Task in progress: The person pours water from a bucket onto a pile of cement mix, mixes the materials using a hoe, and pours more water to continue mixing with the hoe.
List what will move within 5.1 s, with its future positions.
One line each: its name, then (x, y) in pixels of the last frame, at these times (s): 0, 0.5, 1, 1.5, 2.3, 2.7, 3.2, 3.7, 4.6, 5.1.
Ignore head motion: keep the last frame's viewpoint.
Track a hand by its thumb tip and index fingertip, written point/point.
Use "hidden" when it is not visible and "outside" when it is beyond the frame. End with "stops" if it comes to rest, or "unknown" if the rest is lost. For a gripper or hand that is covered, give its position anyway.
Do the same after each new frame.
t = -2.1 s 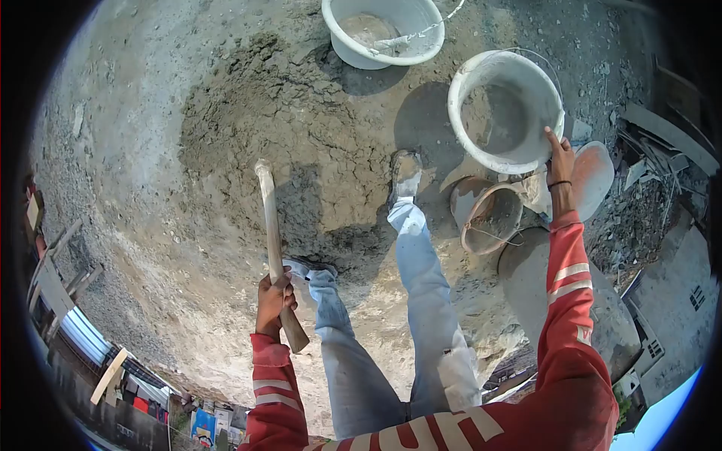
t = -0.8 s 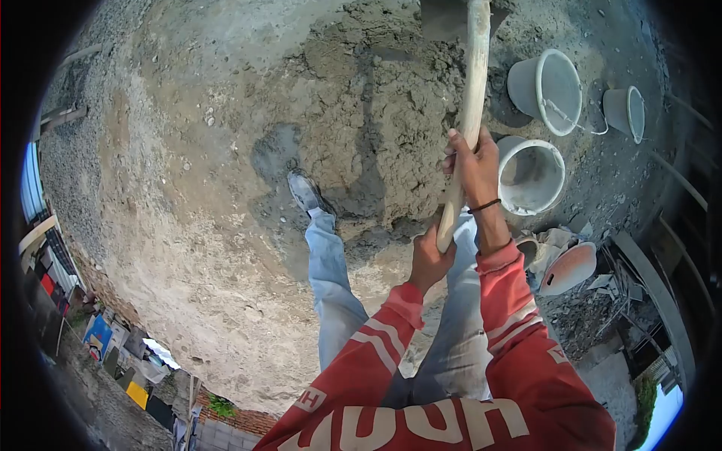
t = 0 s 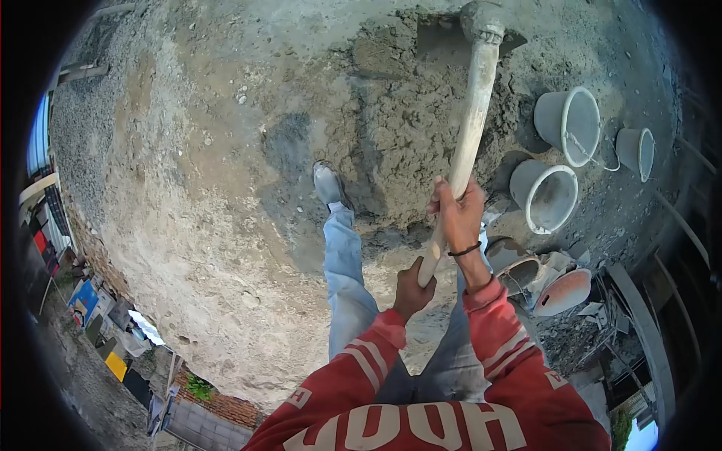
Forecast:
hoe with wooden handle: (475, 113) (415, 113) (493, 162) (430, 187) (526, 131) (438, 174) (539, 214) (562, 250) (413, 175) (501, 234)
left hand: (432, 274)/(428, 261) (432, 233)/(428, 226) (440, 299)/(437, 290) (445, 287)/(439, 285) (455, 268)/(453, 254) (445, 280)/(438, 276) (564, 345)/(555, 332) (465, 307)/(469, 295) (440, 277)/(432, 272) (526, 366)/(517, 351)
right hand: (437, 177)/(442, 179) (410, 135)/(415, 142) (439, 231)/(447, 226) (422, 199)/(424, 205) (484, 171)/(489, 177) (429, 186)/(430, 193) (510, 212)/(515, 217) (541, 253)/(541, 255) (409, 183)/(410, 189) (483, 239)/(486, 243)

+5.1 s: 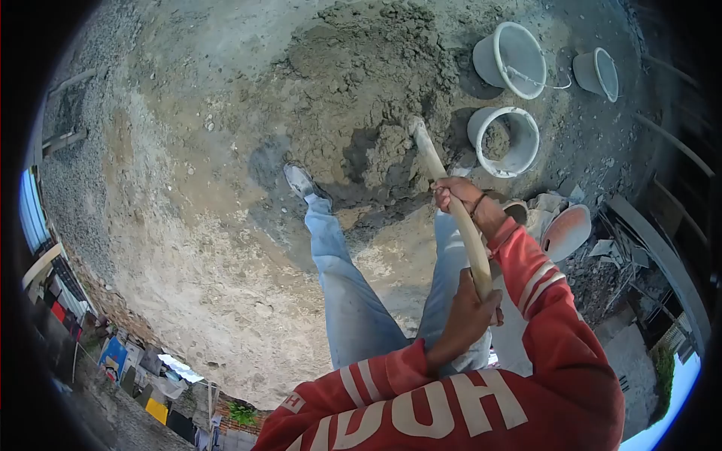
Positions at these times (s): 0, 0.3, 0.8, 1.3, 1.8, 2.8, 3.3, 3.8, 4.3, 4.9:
hoe with wooden handle: (438, 169) (521, 196) (544, 178) (398, 184) (324, 79) (262, 127) (368, 162) (362, 94) (396, 89) (391, 171)
left hand: (496, 292)/(484, 278) (441, 315)/(439, 301) (448, 255)/(449, 242) (384, 283)/(380, 280) (361, 195)/(359, 191) (327, 189)/(330, 190) (412, 272)/(409, 265) (396, 200)/(395, 197) (414, 231)/(411, 225) (416, 274)/(414, 270)
right hand: (433, 184)/(438, 187) (490, 214)/(493, 217) (515, 186)/(517, 192) (387, 204)/(393, 207) (320, 101)/(332, 96) (272, 142)/(284, 135) (370, 193)/(376, 191) (360, 112)/(369, 115) (380, 129)/(390, 124) (390, 194)/(396, 196)

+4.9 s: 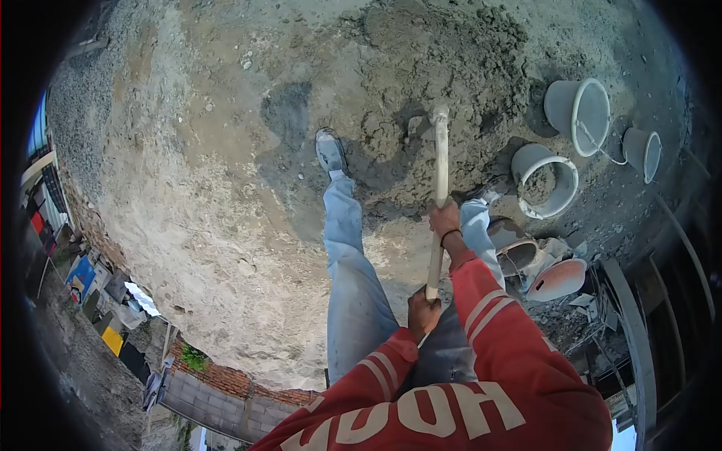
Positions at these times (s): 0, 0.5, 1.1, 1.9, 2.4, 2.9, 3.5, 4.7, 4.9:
hoe with wooden handle: (442, 183) (472, 83) (463, 173) (628, 193) (630, 174) (409, 191) (565, 194) (482, 181) (421, 212)
left hand: (437, 295)/(436, 291) (470, 207)/(467, 205) (490, 280)/(486, 281) (543, 266)/(543, 254) (528, 250)/(535, 239) (426, 285)/(425, 285) (572, 332)/(569, 317) (433, 285)/(431, 276) (405, 306)/(403, 303)
right hand: (432, 204)/(436, 207) (460, 97)/(465, 101) (447, 172)/(449, 176) (618, 194)/(621, 193) (616, 186)/(621, 179) (403, 200)/(404, 204) (535, 183)/(536, 190) (460, 201)/(464, 203) (412, 224)/(418, 226)

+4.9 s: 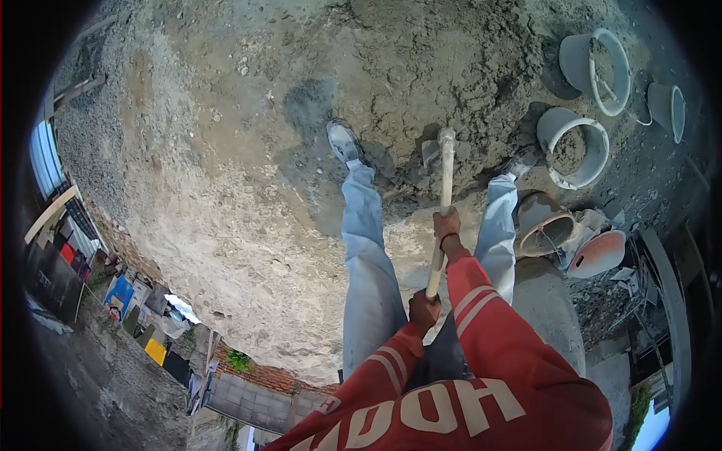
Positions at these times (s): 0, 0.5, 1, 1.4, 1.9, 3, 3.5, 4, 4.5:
hoe with wooden handle: (446, 194) (394, 37) (411, 142) (446, 100) (455, 158) (295, 136) (403, 166) (351, 164) (314, 164)
left hand: (436, 296)/(434, 294) (411, 182)/(409, 175) (426, 259)/(426, 255) (453, 244)/(453, 241) (445, 272)/(441, 262) (307, 124)/(308, 131) (423, 163)/(418, 165) (376, 161)/(370, 161) (331, 159)/(331, 162)
right hand: (438, 207)/(445, 209) (385, 61)/(401, 59) (406, 160)/(416, 160) (432, 136)/(444, 130) (442, 174)/(447, 178) (361, 215)/(365, 198) (497, 255)/(500, 242) (453, 248)/(454, 232) (386, 247)/(389, 230)

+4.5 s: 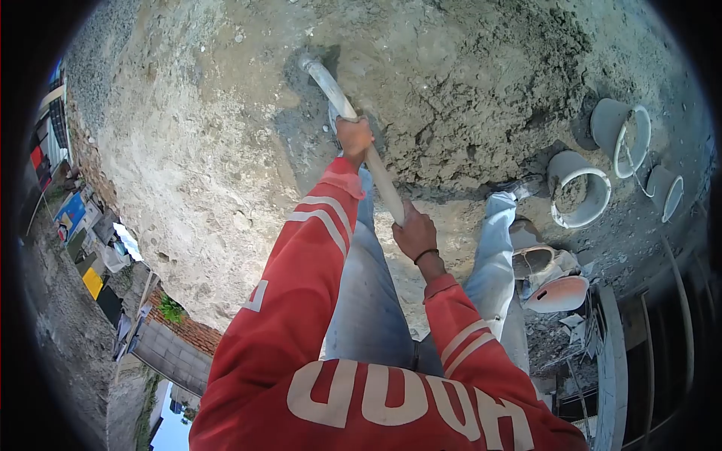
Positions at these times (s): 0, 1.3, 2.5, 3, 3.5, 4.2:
hoe with wooden handle: (345, 113) (361, 86) (541, 214) (510, 173) (507, 189) (517, 165)
left hand: (362, 115)/(360, 118) (382, 85)/(370, 84) (621, 232)/(614, 219) (506, 195)/(498, 195) (510, 179)/(501, 181) (520, 167)/(515, 163)
right hand: (396, 225)/(404, 209) (445, 202)/(449, 183) (549, 271)/(555, 263) (466, 238)/(471, 234) (505, 330)/(510, 317) (511, 292)/(515, 280)

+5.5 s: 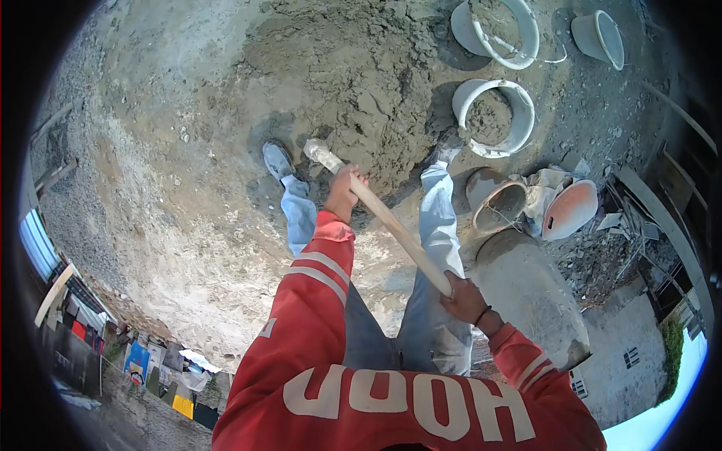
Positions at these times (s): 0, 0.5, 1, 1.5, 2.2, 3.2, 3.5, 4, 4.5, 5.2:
hoe with wooden handle: (355, 186) (382, 224) (326, 84) (365, 166) (371, 213) (241, 153) (224, 136) (202, 143) stops
brown bucket with wire handle: (496, 202) (496, 202) (496, 202) (496, 202) (496, 202) (510, 210) (505, 220) (382, 200) (376, 208) (371, 196)
left hand: (353, 165)/(352, 168) (390, 206)/(385, 208) (336, 77)/(332, 79) (376, 171)/(372, 172) (342, 185)/(341, 188) (251, 150)/(234, 133) (219, 153)/(212, 123) (277, 159)/(268, 139) (339, 238)/(332, 236) (305, 225)/(310, 224)
right hand: (442, 294)/(443, 278) (469, 306)/(469, 294) (371, 209)/(374, 190) (380, 262)/(388, 250) (468, 258)/(465, 247) (538, 243)/(530, 246) (537, 271)/(525, 277) (406, 257)/(415, 269) (378, 218)/(393, 230) (380, 234)/(392, 240)

